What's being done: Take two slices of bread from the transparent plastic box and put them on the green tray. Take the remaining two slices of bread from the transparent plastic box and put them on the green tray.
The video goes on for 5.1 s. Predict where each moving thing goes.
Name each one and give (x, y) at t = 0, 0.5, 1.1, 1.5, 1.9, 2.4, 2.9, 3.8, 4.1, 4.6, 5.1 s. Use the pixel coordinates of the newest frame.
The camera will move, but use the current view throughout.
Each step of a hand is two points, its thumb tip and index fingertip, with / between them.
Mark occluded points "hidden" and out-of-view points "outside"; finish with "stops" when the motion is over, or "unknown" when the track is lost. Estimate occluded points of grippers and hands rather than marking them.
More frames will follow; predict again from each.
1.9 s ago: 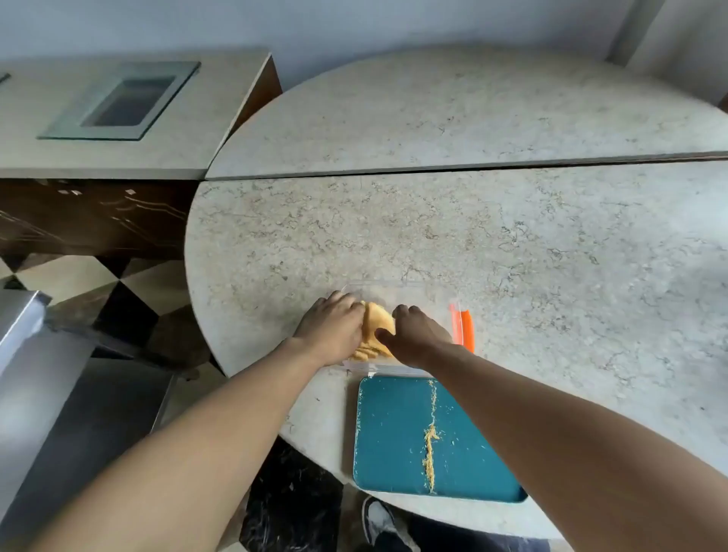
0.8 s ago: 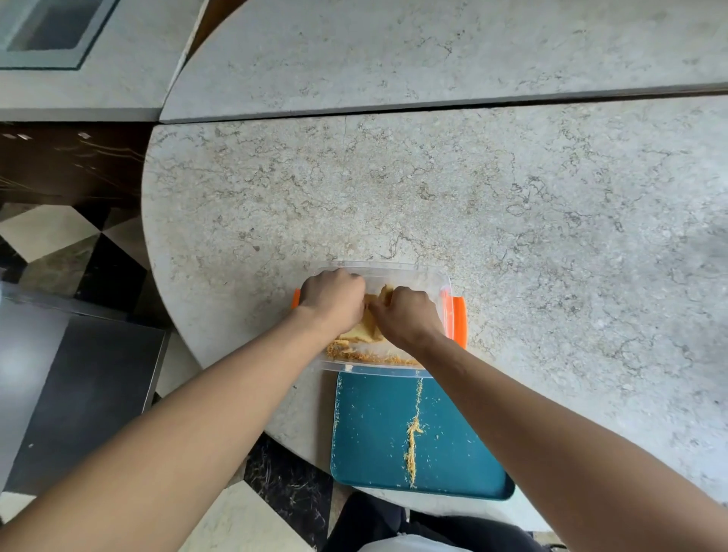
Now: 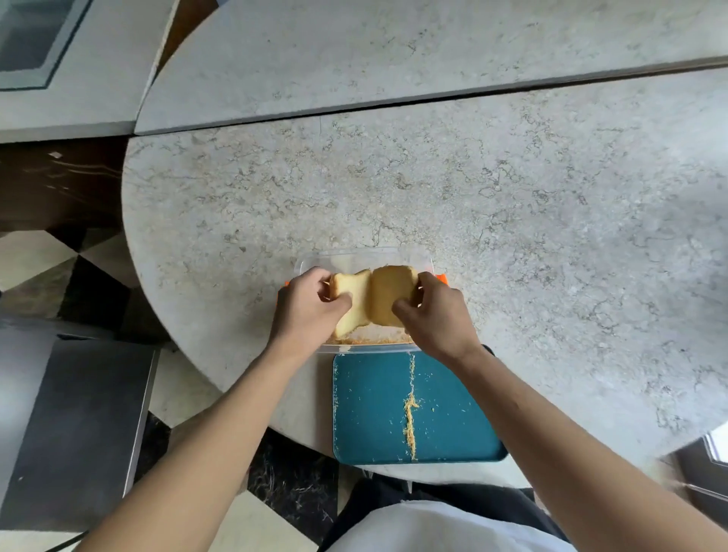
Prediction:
slice of bread: (394, 296) (467, 387) (456, 374) stops
slice of bread: (351, 302) (349, 394) (375, 387) (371, 380) stops
slice of bread: hidden (334, 303) (334, 303) (334, 303) (334, 303) (334, 303) (336, 297) (347, 292) (360, 285) (378, 292) (444, 392)
slice of bread: hidden (321, 311) (321, 311) (321, 311) (321, 311) (321, 311) (321, 301) (328, 296) (341, 289) (343, 298) (353, 397)
left hand: (346, 300)/(340, 296) (337, 392)/(334, 371) (365, 378)/(365, 372) (355, 375)/(337, 358) (377, 407)/(387, 381) (349, 350)/(358, 340) (301, 336)/(313, 296) (329, 316)/(327, 283) (342, 300)/(331, 281) (336, 299)/(317, 282) (327, 404)/(320, 370)
right hand: (405, 302)/(413, 307) (486, 393)/(473, 382) (468, 377)/(464, 372) (482, 378)/(486, 374) (456, 381)/(459, 363) (373, 356)/(365, 358) (345, 308)/(358, 292) (347, 303)/(364, 287) (357, 296)/(370, 289) (387, 302)/(399, 306) (457, 412)/(447, 398)

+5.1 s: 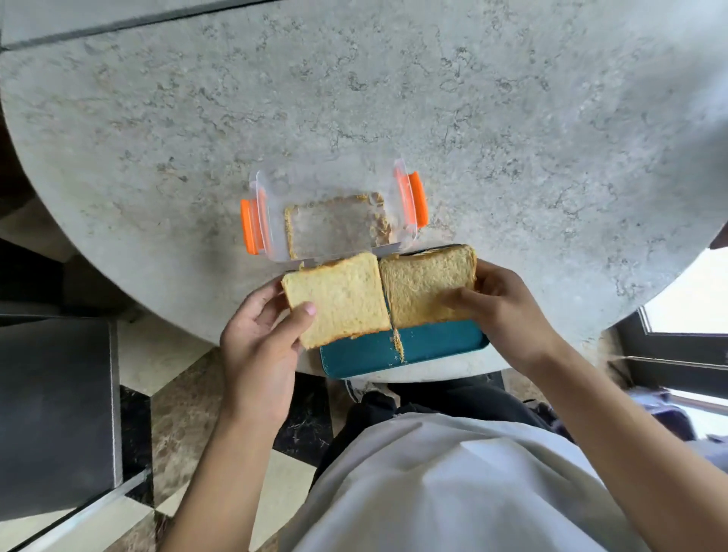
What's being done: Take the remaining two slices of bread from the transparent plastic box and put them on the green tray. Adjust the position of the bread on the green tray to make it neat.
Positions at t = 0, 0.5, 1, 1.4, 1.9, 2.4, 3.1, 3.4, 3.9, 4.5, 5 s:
slice of bread: (429, 286) (435, 314) (434, 316) (438, 313) (438, 313) (438, 313) (438, 313) (438, 313) (438, 313) (435, 316) (442, 314)
slice of bread: (337, 299) (362, 334) (360, 332) (360, 333) (360, 333) (354, 331) (357, 344) (356, 345) (354, 345) stops
left hand: (311, 310)/(297, 279) (346, 343)/(333, 320) (331, 332)/(311, 310) (335, 313)/(319, 292) (330, 311)/(319, 283) (333, 334)/(320, 309) (334, 352)/(324, 326) (335, 355)/(324, 326) (350, 355)/(341, 327) (418, 298)/(403, 282) (427, 294)/(410, 278)
right hand: (445, 298)/(434, 286) (445, 317)/(445, 317) (453, 307)/(459, 285) (367, 301)/(376, 284) (358, 301)/(367, 272) (369, 328)/(379, 298) (374, 339)/(380, 321) (374, 338)/(379, 325) (402, 337)/(404, 324) (465, 293)/(469, 278) (469, 289)/(469, 269)

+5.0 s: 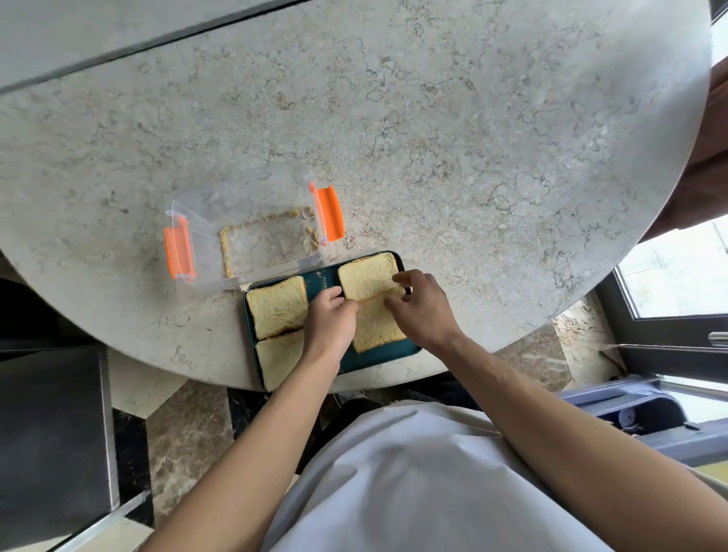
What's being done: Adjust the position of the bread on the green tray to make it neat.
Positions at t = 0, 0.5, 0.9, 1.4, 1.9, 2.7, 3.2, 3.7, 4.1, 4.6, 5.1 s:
slice of bread: (377, 321) (381, 322) (382, 330) (385, 331) stops
left hand: (353, 304)/(341, 289) (362, 311)/(349, 286) (358, 338)/(354, 316) (364, 339)/(358, 322) (368, 340)/(361, 321) (369, 338)/(370, 328) (372, 339)/(359, 317) (350, 332)/(355, 317) (311, 346)/(302, 306) (311, 339)/(302, 299) (312, 334)/(290, 295)
right hand: (392, 296)/(396, 275) (397, 304)/(402, 282) (401, 312)/(409, 289) (419, 326)/(408, 296) (408, 328)/(400, 301) (373, 336)/(361, 312) (400, 329)/(388, 310) (384, 323)/(377, 311) (367, 330)/(362, 305) (371, 333)/(370, 304) (358, 325)/(361, 291)

